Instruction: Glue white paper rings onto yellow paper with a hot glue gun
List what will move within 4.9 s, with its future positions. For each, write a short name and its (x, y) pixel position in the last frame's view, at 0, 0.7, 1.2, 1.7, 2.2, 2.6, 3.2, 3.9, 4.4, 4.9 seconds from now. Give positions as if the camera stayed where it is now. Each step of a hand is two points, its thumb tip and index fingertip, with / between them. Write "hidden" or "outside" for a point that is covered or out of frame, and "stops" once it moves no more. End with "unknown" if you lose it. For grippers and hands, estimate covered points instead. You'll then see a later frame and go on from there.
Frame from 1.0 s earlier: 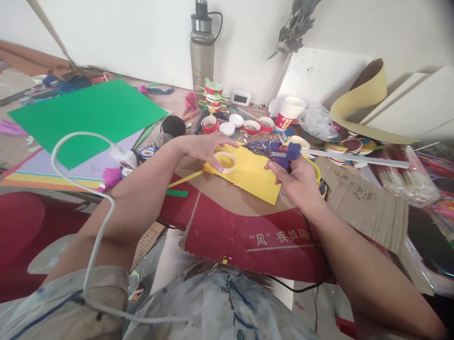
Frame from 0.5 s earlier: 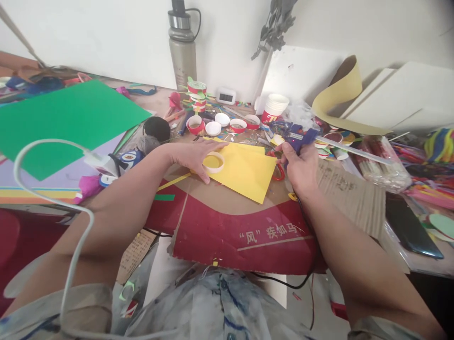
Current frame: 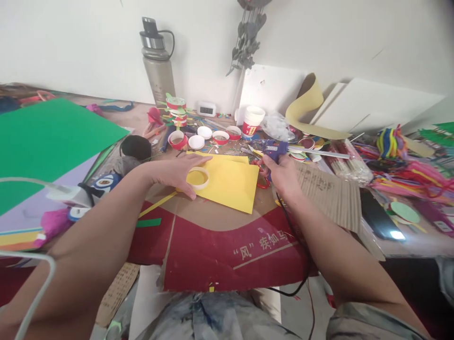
blue hot glue gun: (274, 150) (271, 149) (263, 150) (269, 150) (263, 152) (266, 150) (271, 147) (257, 144) (262, 152) (256, 156)
white paper ring: (197, 178) (200, 181) (208, 190) (208, 190) (209, 185) (208, 179) (202, 183) (199, 186) (201, 181) (205, 188)
yellow paper sheet: (227, 183) (224, 180) (226, 184) (234, 189) (234, 189) (234, 188) (233, 191) (223, 186) (223, 182) (223, 191)
left hand: (196, 199)/(210, 158) (210, 177)/(211, 154) (208, 157)/(207, 152) (217, 175)/(217, 165) (212, 199)/(213, 175) (208, 197)/(216, 158) (202, 204)/(211, 158) (197, 195)/(209, 154) (194, 203)/(208, 155) (208, 188)/(211, 167)
right hand: (260, 152)/(264, 157) (259, 154)/(262, 155) (254, 157)/(256, 154) (256, 157)/(259, 155) (250, 160)/(254, 157) unknown

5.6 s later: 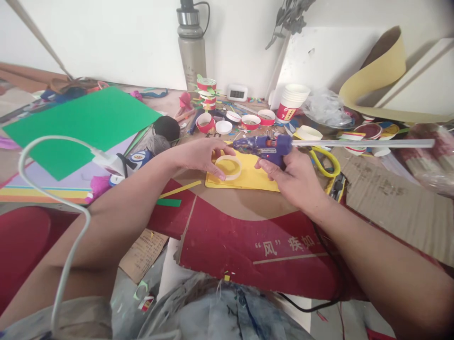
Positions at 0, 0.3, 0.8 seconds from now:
blue hot glue gun: (268, 147) (259, 156) (254, 159)
right hand: (255, 159)/(259, 161) (251, 166)/(254, 166) (248, 169)/(252, 169)

